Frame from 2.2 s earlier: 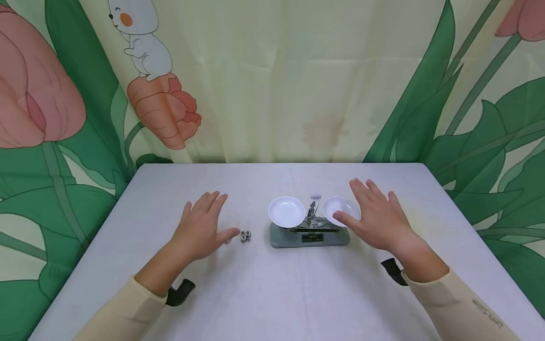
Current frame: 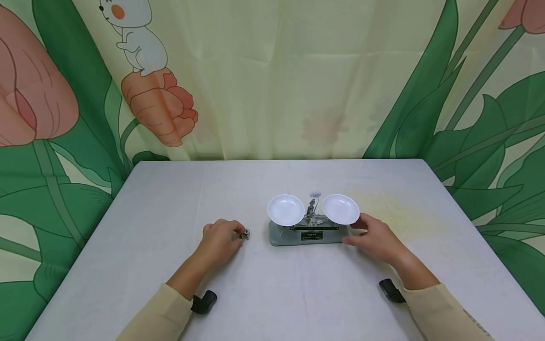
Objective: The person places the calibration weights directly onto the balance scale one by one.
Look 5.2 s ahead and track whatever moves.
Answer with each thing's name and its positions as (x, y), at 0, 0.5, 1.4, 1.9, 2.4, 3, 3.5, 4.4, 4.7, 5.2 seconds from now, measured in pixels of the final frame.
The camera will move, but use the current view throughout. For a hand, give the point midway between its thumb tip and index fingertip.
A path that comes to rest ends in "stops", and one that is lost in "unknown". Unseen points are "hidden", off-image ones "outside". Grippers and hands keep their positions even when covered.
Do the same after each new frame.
large steel calibration weight: hidden hidden (241, 236) (244, 229) (254, 222) (274, 208) (280, 204) stops
left hand: (246, 240) (246, 240) (246, 242) (248, 232) (257, 223) (278, 211) (284, 207) stops

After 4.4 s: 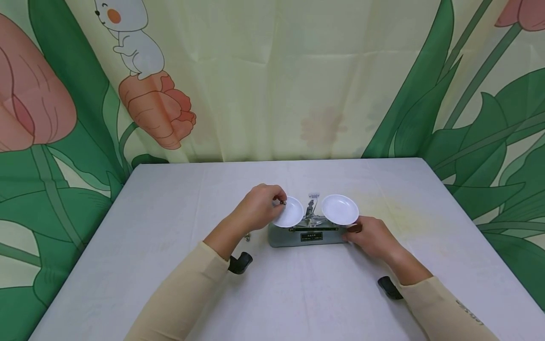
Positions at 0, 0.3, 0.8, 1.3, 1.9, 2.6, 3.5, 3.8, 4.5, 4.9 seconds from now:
small steel calibration weight: hidden hidden hidden hidden (241, 234) (241, 234) (241, 232) (241, 232) (244, 222) (252, 217)
left hand: (288, 206) (287, 207) (286, 208) (287, 207) (278, 207) (251, 219) (245, 235) (245, 235) (248, 225) (257, 220)

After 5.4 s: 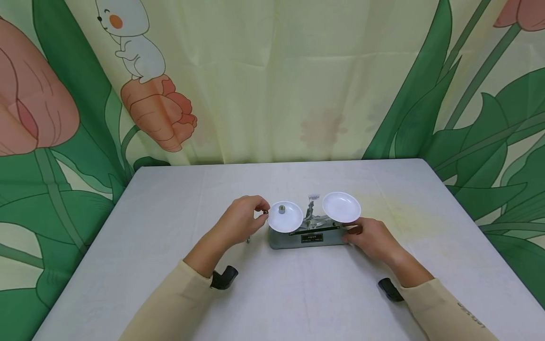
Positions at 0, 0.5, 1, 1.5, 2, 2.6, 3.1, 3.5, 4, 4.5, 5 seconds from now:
small steel calibration weight: (266, 212) (273, 212) stops
left hand: (270, 216) (278, 215) (280, 215) (281, 215) (281, 216) (274, 215) (253, 226) (248, 234) (248, 237) (250, 236) (251, 227)

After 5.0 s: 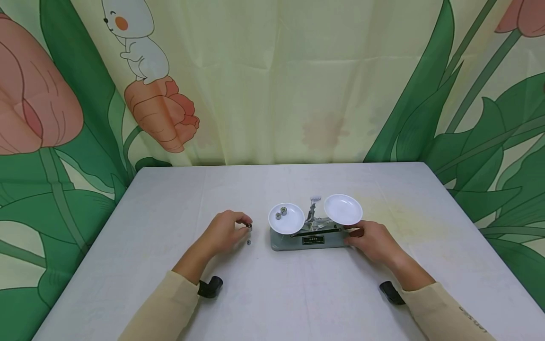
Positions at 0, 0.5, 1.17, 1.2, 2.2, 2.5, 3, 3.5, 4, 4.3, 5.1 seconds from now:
medium steel calibration weight: (250, 226) (255, 220) (272, 213) (273, 213) (291, 215) stops
left hand: (252, 228) (258, 222) (275, 217) (276, 217) (296, 218) (297, 217) (297, 216) (297, 216) (297, 214) (289, 212) (256, 226)

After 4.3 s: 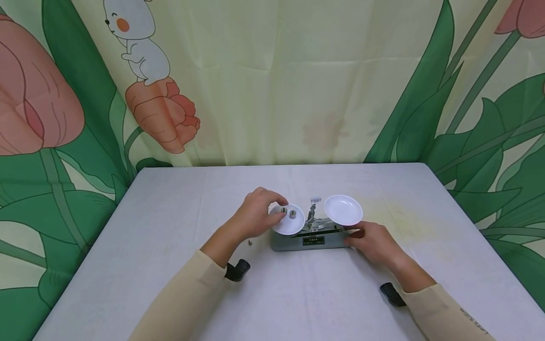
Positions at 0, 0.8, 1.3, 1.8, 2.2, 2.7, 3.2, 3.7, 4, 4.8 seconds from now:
tiny steel calibration weight: (250, 242) (250, 242) (250, 242) (250, 241) (251, 240) (253, 237) (263, 227) (274, 221) (284, 217) (287, 219)
left hand: (289, 212) (256, 227) (252, 237) (252, 242) (253, 245) (255, 241) (265, 231) (277, 224) (287, 221) (290, 222)

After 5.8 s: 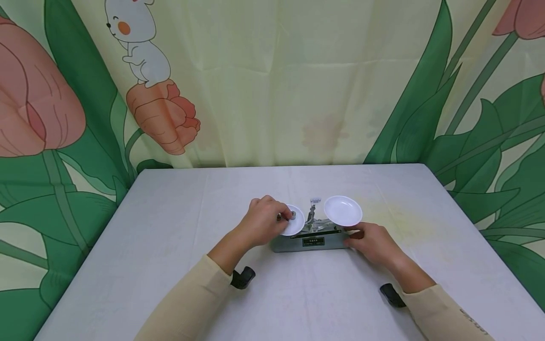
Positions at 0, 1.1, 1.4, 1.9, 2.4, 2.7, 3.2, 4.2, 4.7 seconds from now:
grey balance scale with two white pans: (313, 231) (313, 231) (313, 231) (313, 231) (313, 231) (313, 231) (313, 231) (308, 231) (300, 231)
left hand: (291, 223) (292, 222) (289, 220) (262, 218) (238, 228) (231, 235) (233, 242) stops
right hand: (348, 238) (348, 238) (348, 238) (348, 237) (348, 238) (348, 237) (348, 238) (344, 238) (335, 238)

